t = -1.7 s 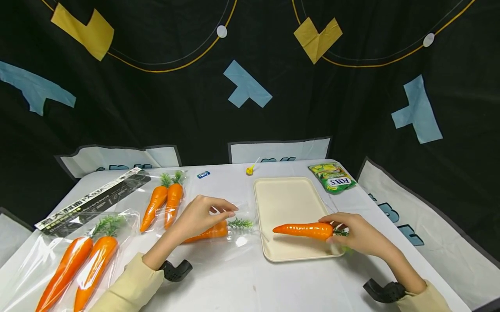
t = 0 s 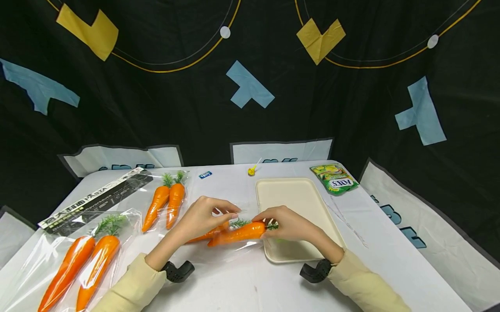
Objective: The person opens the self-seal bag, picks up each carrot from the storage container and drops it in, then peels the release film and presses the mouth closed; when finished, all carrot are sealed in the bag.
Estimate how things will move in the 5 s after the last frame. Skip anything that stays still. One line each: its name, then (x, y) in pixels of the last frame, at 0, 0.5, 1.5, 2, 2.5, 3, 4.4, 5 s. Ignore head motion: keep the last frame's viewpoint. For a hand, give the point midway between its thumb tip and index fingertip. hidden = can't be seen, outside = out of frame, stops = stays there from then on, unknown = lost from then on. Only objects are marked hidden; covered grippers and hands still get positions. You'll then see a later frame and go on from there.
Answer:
orange toy carrot: (241, 233) (233, 240) (232, 237) (218, 239) (212, 243) (211, 245) (216, 243) (209, 245)
right hand: (251, 228) (246, 234) (259, 226) (246, 224) (241, 226) (250, 228) (252, 220) (245, 224)

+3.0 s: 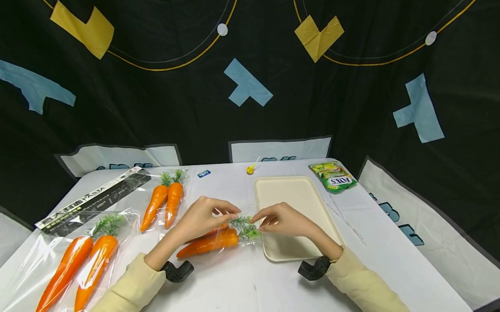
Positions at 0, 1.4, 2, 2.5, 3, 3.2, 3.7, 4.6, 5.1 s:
orange toy carrot: (210, 244) (215, 242) (208, 244) (208, 244) (208, 244) (208, 244) (209, 245) (232, 228) (231, 221)
orange toy carrot: (208, 232) (204, 230) (205, 232) (203, 230) (203, 230) (203, 230) (205, 229) (212, 223) (208, 219)
clear self-seal bag: (212, 236) (214, 234) (210, 236) (210, 236) (210, 236) (210, 236) (211, 236) (223, 217) (222, 204)
thin clear release film strip: hidden hidden hidden (261, 231) (261, 231) (261, 233) (258, 226) (248, 184) (249, 171)
left hand: (233, 214) (226, 207) (231, 211) (228, 210) (228, 197) (229, 198) (225, 196) (198, 172) (197, 169)
right hand: (249, 226) (251, 219) (244, 223) (264, 234) (266, 246) (266, 246) (267, 237) (280, 201) (278, 198)

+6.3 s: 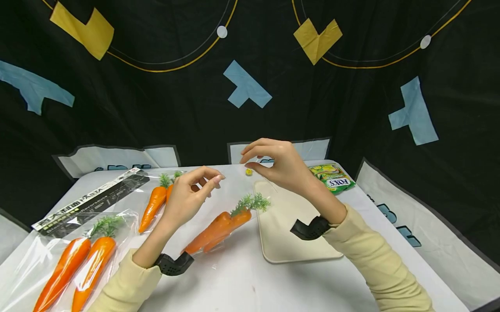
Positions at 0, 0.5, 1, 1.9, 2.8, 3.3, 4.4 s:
orange toy carrot: (232, 224) (232, 226) (233, 229) (232, 229) (230, 229) (228, 229) (221, 226)
orange toy carrot: (211, 231) (211, 232) (209, 232) (208, 231) (205, 229) (204, 229) (196, 226)
clear self-seal bag: (224, 213) (225, 214) (226, 213) (224, 211) (221, 210) (219, 210) (213, 204)
thin clear release film strip: (252, 169) (257, 173) (264, 180) (271, 182) (278, 180) (285, 180) (292, 184)
left hand: (216, 178) (219, 182) (215, 180) (210, 178) (206, 176) (204, 176) (192, 170)
right hand: (240, 164) (244, 166) (254, 168) (284, 177) (300, 177) (307, 176) (319, 182)

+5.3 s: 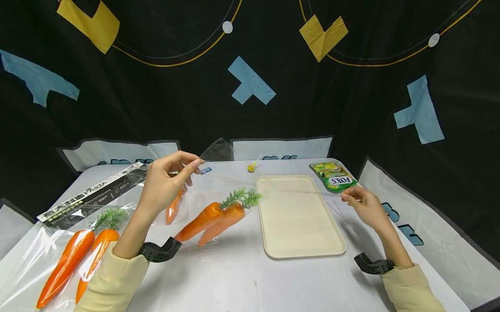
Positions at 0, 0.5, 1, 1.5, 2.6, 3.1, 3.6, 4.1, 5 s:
orange toy carrot: (224, 222) (228, 223) (207, 214) (215, 226) (215, 224) (215, 224) (215, 223) (221, 219) (231, 214)
orange toy carrot: (201, 221) (204, 223) (192, 219) (198, 226) (198, 223) (197, 223) (197, 222) (202, 220) (212, 215)
clear self-seal bag: (216, 198) (219, 198) (206, 195) (212, 202) (213, 201) (212, 201) (212, 200) (218, 195) (225, 189)
thin clear release film strip: (301, 192) (303, 194) (321, 199) (347, 184) (346, 219) (344, 216) stops
left hand: (195, 164) (198, 165) (195, 164) (198, 166) (198, 168) (197, 167) (196, 166) (201, 163) (211, 157)
right hand: (336, 194) (338, 194) (354, 189) (372, 182) (355, 221) (352, 223) (340, 213) (297, 197) (261, 183)

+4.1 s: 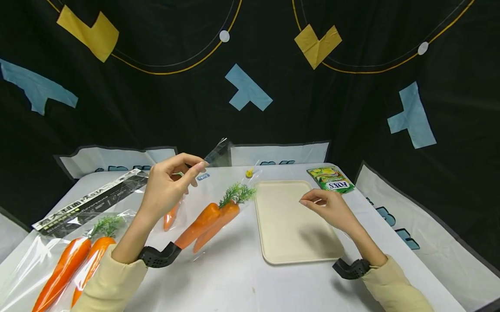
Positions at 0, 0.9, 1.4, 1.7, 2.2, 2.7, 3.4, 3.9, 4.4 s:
orange toy carrot: (219, 224) (229, 219) (240, 211) (250, 210) (254, 218) stops
orange toy carrot: (200, 224) (210, 219) (220, 211) (231, 209) (235, 217) stops
clear self-seal bag: (216, 199) (223, 194) (227, 189) (227, 189) (229, 198) (229, 203) stops
left hand: (199, 167) (209, 161) (190, 163) (189, 167) (190, 172) (187, 174) (182, 171) (184, 173) (188, 179)
right hand: (295, 201) (259, 187) (264, 179) (271, 176) (270, 175) (269, 176) (267, 183) (267, 182) (263, 186)

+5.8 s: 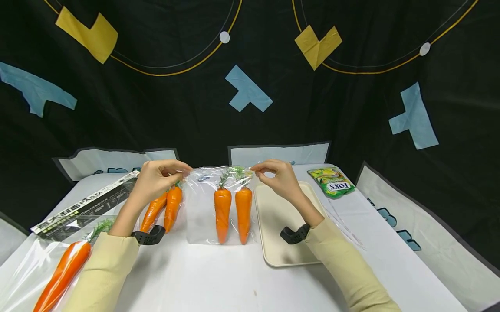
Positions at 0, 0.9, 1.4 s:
left hand: (182, 172) (190, 177) (192, 183)
right hand: (249, 172) (240, 180) (239, 184)

